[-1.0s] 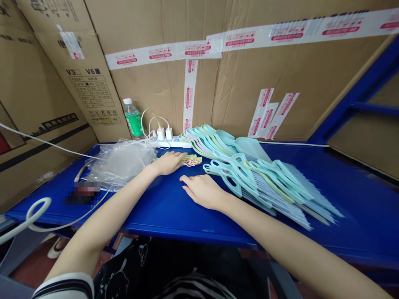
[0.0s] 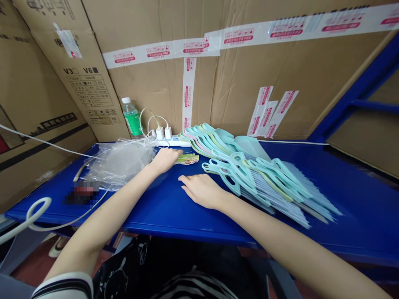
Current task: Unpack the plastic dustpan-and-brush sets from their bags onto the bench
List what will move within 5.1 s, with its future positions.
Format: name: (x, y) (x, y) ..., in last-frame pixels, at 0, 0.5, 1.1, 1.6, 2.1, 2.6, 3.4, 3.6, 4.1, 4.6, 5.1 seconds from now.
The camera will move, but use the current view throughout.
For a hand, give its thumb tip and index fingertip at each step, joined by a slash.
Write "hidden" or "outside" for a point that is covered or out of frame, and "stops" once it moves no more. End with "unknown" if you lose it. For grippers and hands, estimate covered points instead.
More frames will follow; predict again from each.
stack of yellow label cards: (186, 159) (180, 155) (181, 156) (183, 157) (184, 157) (183, 156) (177, 157) stops
left hand: (177, 157)/(180, 157) (186, 162)/(183, 163) (170, 159)/(176, 158) (160, 162)/(178, 152) (161, 166)/(179, 151) (163, 159)/(177, 156) (174, 175)/(167, 181) stops
right hand: (183, 187)/(181, 184) (183, 187)/(181, 184) (183, 187)/(181, 184) (183, 187)/(181, 184) (182, 187)/(180, 184) (184, 187)/(182, 183) (187, 181)/(194, 185) (187, 182)/(193, 186) (190, 179)/(195, 183) (197, 182)/(197, 188) (197, 182)/(196, 183)

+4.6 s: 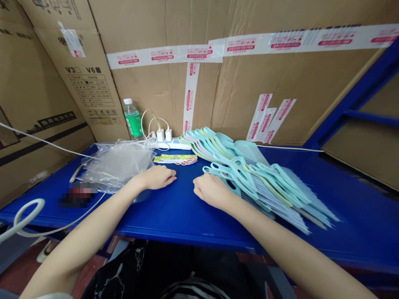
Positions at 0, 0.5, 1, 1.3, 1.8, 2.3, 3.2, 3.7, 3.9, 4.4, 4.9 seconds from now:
mint plastic dustpan: (249, 151) (249, 151) (249, 151) (249, 151) (249, 151) (249, 151) (252, 150) (253, 148) (254, 141) (216, 140) (177, 171)
left hand: (175, 178)/(168, 184) (175, 178)/(168, 184) (175, 178)/(168, 184) (175, 178)/(168, 184) (175, 179)/(168, 183) (175, 178)/(168, 183) (232, 144)/(236, 139) (232, 146)/(236, 142) (232, 137)/(235, 133) (187, 143)/(191, 135) (153, 169)/(160, 158)
right hand: (198, 186)/(198, 192) (199, 185)/(197, 186) (193, 183)/(198, 191) (192, 184)/(198, 190) (192, 184)/(199, 190) (192, 184)/(198, 190) (194, 184)/(197, 187) (195, 184)/(196, 187) (195, 184)/(196, 187) (195, 186)/(196, 188) (199, 195)/(201, 195)

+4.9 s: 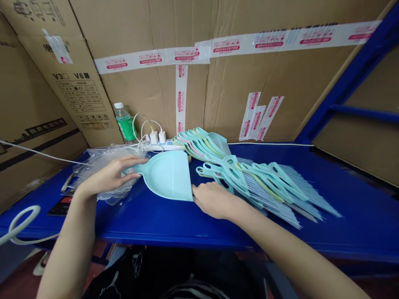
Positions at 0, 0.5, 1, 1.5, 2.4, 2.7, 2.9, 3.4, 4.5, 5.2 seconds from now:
mint plastic dustpan: (167, 174) (174, 193) (180, 197) (180, 198) (180, 220) (182, 219) (177, 211) (176, 208) (180, 214) (184, 213)
mint hand brush: (295, 184) (295, 186) (295, 187) (246, 184) (176, 205) (174, 208) (173, 203) (172, 203) (172, 208) (176, 202)
left hand: (144, 173)/(151, 162) (149, 193)/(159, 185) (155, 201)/(164, 190) (156, 201)/(168, 175) (153, 191)/(153, 196) (155, 193)/(156, 195) (152, 196)/(157, 198) (158, 191)/(163, 191) (160, 192)/(165, 190) (166, 180)/(166, 181)
right hand: (192, 197)/(195, 197) (233, 164)/(227, 169) (262, 171)/(259, 170) (218, 168)/(215, 164) (152, 194)/(150, 194) (156, 183)/(151, 183) (177, 174)/(170, 173) (193, 172)/(186, 174) (155, 210)/(154, 182) (164, 195)/(165, 175)

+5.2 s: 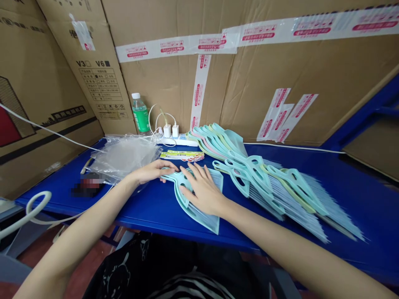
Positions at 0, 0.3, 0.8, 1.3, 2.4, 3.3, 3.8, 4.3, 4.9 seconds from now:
mint plastic dustpan: (197, 208) (198, 206) (198, 206) (197, 206) (194, 200) stops
single yellow label card: hidden hidden hidden hidden hidden (178, 153) (199, 188) (203, 194) (206, 197)
left hand: (180, 173)/(179, 174) (179, 174)/(179, 176) (178, 176)/(180, 176) (177, 179)/(179, 175) (179, 159)/(185, 155) (174, 152)/(180, 154) (194, 164)/(197, 171) (194, 173)/(198, 180) (192, 175)/(200, 181)
right hand: (177, 188)/(178, 169) (177, 187)/(178, 167) (176, 187)/(177, 168) (175, 188)/(175, 169) (176, 193)/(170, 184) (185, 185)/(181, 190) (200, 166)/(199, 149) (205, 177)/(193, 153) (208, 179)/(196, 171)

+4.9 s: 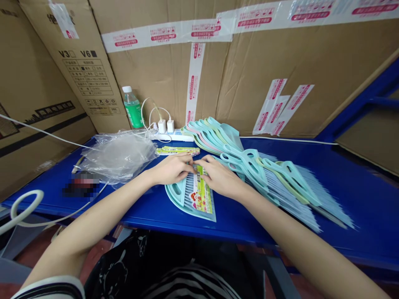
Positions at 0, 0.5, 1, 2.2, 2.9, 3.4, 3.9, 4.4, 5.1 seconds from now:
mint plastic dustpan: (189, 196) (189, 196) (189, 196) (189, 196) (189, 196) (189, 196) (189, 196) (189, 196) (186, 185)
mint hand brush: (182, 190) (182, 190) (182, 190) (182, 190) (182, 190) (182, 190) (182, 190) (182, 190) (181, 178)
single yellow label card: (201, 192) (202, 192) (202, 192) (201, 192) (202, 192) (203, 195) (203, 195) (203, 194) (201, 176)
left hand: (187, 170)/(195, 176) (186, 171)/(195, 177) (185, 171)/(195, 178) (184, 171)/(196, 178) (184, 170)/(196, 178) (183, 171)/(195, 178) (171, 155)/(179, 158) (141, 147)/(130, 141) (136, 153)/(136, 142)
right hand: (204, 174)/(191, 167) (200, 178)/(196, 169) (200, 178)/(195, 169) (199, 178)/(194, 170) (199, 178)/(195, 170) (196, 186)/(194, 175) (195, 195)/(191, 174) (194, 191)/(193, 174) (179, 212)/(180, 209)

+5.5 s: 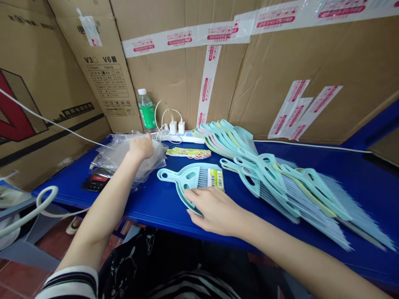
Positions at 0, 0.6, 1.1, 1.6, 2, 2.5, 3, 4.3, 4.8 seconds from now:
mint plastic dustpan: (197, 184) (200, 181) (201, 180) (202, 179) (204, 175) (203, 177) (204, 185) stops
mint hand brush: (195, 179) (197, 175) (199, 173) (199, 173) (201, 169) (200, 172) (200, 178) stops
clear plastic bag: (134, 156) (135, 159) (140, 165) (155, 174) (160, 173) (163, 176) stops
pile of hand brushes: (295, 189) (295, 189) (295, 189) (295, 189) (295, 189) (295, 189) (299, 187) (317, 192) (326, 196)
left hand: (149, 151)/(146, 139) (148, 157)/(149, 145) (157, 162)/(166, 155) (176, 170)/(185, 152) (181, 165)/(189, 149) (180, 163)/(187, 157) (173, 156)/(179, 153) (162, 146)/(159, 145) (162, 146)/(158, 142)
right hand: (189, 210)/(188, 206) (193, 201)/(185, 198) (195, 198)/(190, 195) (194, 197)/(189, 194) (195, 191)/(191, 189) (192, 196)/(191, 194) (232, 167)/(219, 166) (243, 166)/(228, 157) (228, 168)/(224, 160)

